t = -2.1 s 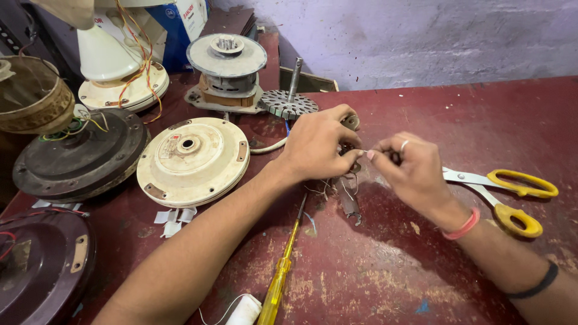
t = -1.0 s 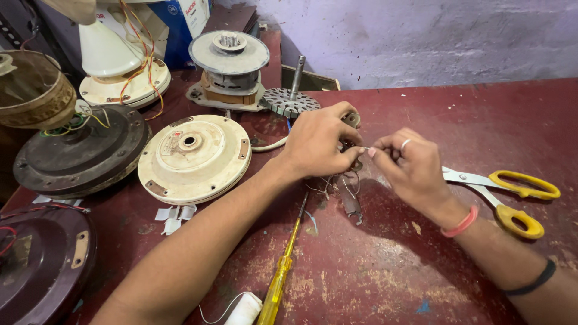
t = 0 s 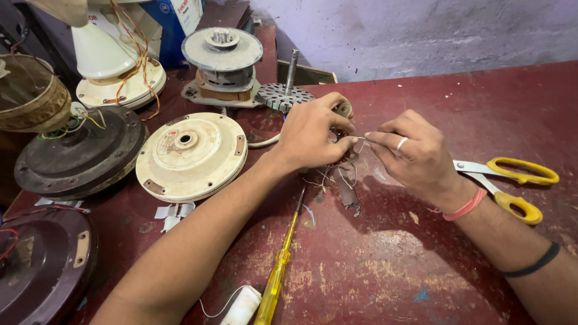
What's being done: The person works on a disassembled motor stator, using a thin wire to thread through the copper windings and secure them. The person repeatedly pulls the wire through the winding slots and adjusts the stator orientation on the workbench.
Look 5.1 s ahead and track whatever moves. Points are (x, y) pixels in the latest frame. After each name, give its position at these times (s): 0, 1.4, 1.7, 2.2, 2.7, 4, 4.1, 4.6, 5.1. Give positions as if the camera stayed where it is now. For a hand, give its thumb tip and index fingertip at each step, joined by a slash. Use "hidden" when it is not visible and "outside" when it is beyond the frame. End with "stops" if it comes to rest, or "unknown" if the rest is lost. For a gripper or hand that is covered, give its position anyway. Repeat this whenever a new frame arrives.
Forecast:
right hand: (370, 145)/(369, 137) (369, 146)/(371, 137) (369, 145)/(369, 140) (375, 142)/(372, 150) (374, 149)/(374, 138) (377, 146)/(376, 138) (373, 149)/(373, 141) (369, 144)/(376, 146) (381, 149)/(378, 138)

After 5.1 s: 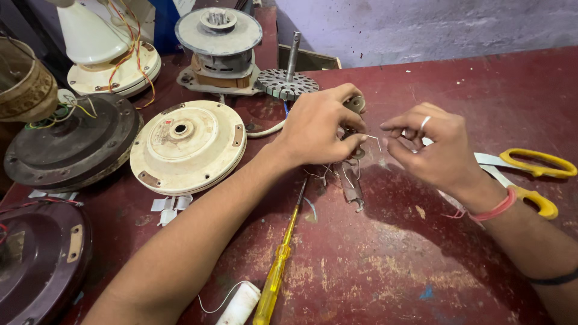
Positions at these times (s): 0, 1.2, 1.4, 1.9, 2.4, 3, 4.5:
motor stator with copper windings: (341, 133) (336, 125) (345, 129) (354, 137) (367, 140) stops
thin white binding wire: (375, 138) (362, 112) (364, 94) (371, 103) (389, 109) (394, 105) (390, 119)
left hand: (359, 141)/(360, 131) (354, 118)/(352, 112) (361, 103)/(354, 95) (367, 120)/(363, 104) (383, 122)/(384, 114) (376, 120)/(378, 116) (381, 125)/(381, 119)
right hand: (387, 140)/(384, 128) (393, 127)/(394, 118) (397, 120)/(397, 117) (393, 124)/(399, 113) (394, 115)/(395, 111) (508, 63)/(506, 74) (394, 120)/(401, 115)

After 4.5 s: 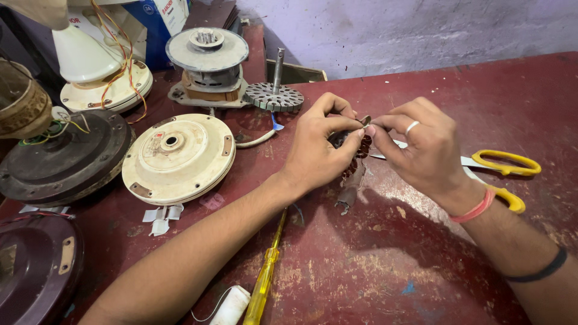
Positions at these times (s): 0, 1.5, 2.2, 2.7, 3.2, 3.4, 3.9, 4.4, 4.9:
right hand: (370, 127)/(377, 122) (373, 134)/(375, 128) (374, 131)/(377, 119) (372, 130)/(375, 124) (378, 136)/(377, 129) (376, 133)/(371, 133) (376, 136)/(378, 125) (373, 131)/(379, 126) (373, 133)/(374, 117)

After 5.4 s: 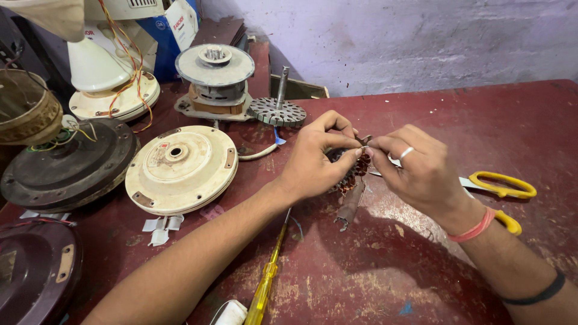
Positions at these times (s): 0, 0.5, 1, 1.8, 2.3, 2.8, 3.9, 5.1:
motor stator with copper windings: (347, 164) (345, 165) (345, 163) (348, 164) (351, 166) (349, 165) (340, 177) (338, 177)
left hand: (355, 154)/(359, 147) (355, 153)/(359, 146) (355, 152)/(359, 146) (355, 154)/(360, 148) (359, 157)/(365, 152) (357, 156)/(363, 150) (328, 147)/(333, 143) (330, 141)/(327, 143)
right hand: (372, 152)/(376, 144) (374, 157)/(374, 145) (370, 154)/(375, 146) (371, 153)/(375, 145) (383, 158)/(377, 159) (372, 157)/(375, 150) (374, 154)/(371, 159) (370, 147)/(370, 147)

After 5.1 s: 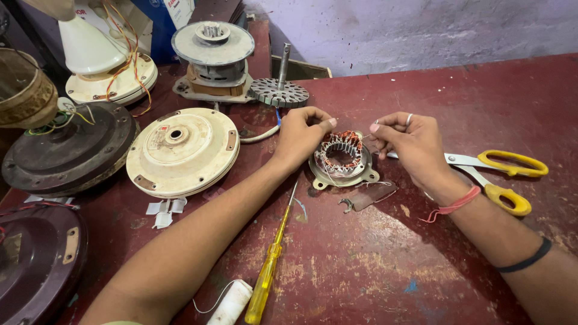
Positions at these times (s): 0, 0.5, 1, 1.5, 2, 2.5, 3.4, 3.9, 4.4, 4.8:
motor stator with copper windings: (340, 159) (342, 158) (341, 155) (337, 153) (331, 146) (331, 106) (325, 108) (326, 128) (331, 141) (326, 147)
thin white binding wire: (371, 134) (374, 130) (363, 118) (363, 118) (363, 118) (359, 168) (378, 110) (411, 116) (416, 131) (415, 105)
left hand: (332, 122)/(329, 124) (331, 117)/(326, 109) (320, 138)/(326, 133) (329, 107)/(334, 113) (335, 106)/(338, 123) (300, 80)/(314, 83) (291, 99)/(300, 97) (302, 109)/(317, 106) (311, 113)/(315, 123) (304, 104)/(316, 98)
right hand: (374, 128)/(374, 127) (366, 139)/(375, 153) (369, 156)/(363, 147) (369, 150)/(358, 135) (370, 137)/(366, 117) (364, 142)/(358, 150) (417, 114)/(410, 130) (475, 78)/(472, 91) (472, 88)/(473, 86) (496, 76)/(493, 59)

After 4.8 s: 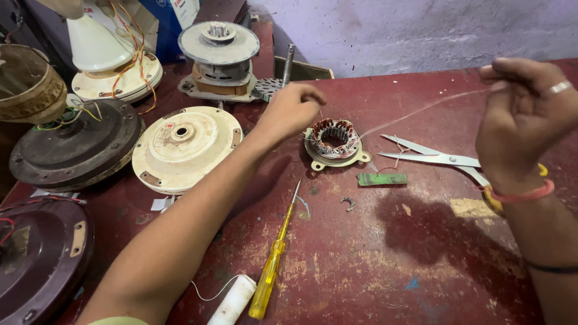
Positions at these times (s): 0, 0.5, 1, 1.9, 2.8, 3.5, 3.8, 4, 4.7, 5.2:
thin white binding wire: (421, 109) (390, 135) (385, 115) (316, 124) (328, 171) (322, 186) (322, 186) (319, 187) (338, 192) (345, 193)
left hand: (311, 105)/(323, 100) (391, 128)/(405, 118) (370, 76)/(371, 86) (241, 3)/(240, 24) (323, 106)/(331, 101) (340, 150)/(341, 144) (343, 150)/(341, 142) (343, 150)/(341, 142) (341, 149)/(341, 141) (346, 147)/(342, 141)
right hand: (501, 82)/(498, 65) (407, 137)/(397, 145) (401, 146)/(391, 145) (360, 161)/(357, 136) (339, 187)/(338, 185) (335, 207)/(336, 202) (339, 205)/(340, 200) (338, 206)/(336, 200) (311, 269)/(318, 265) (338, 288)/(339, 283)

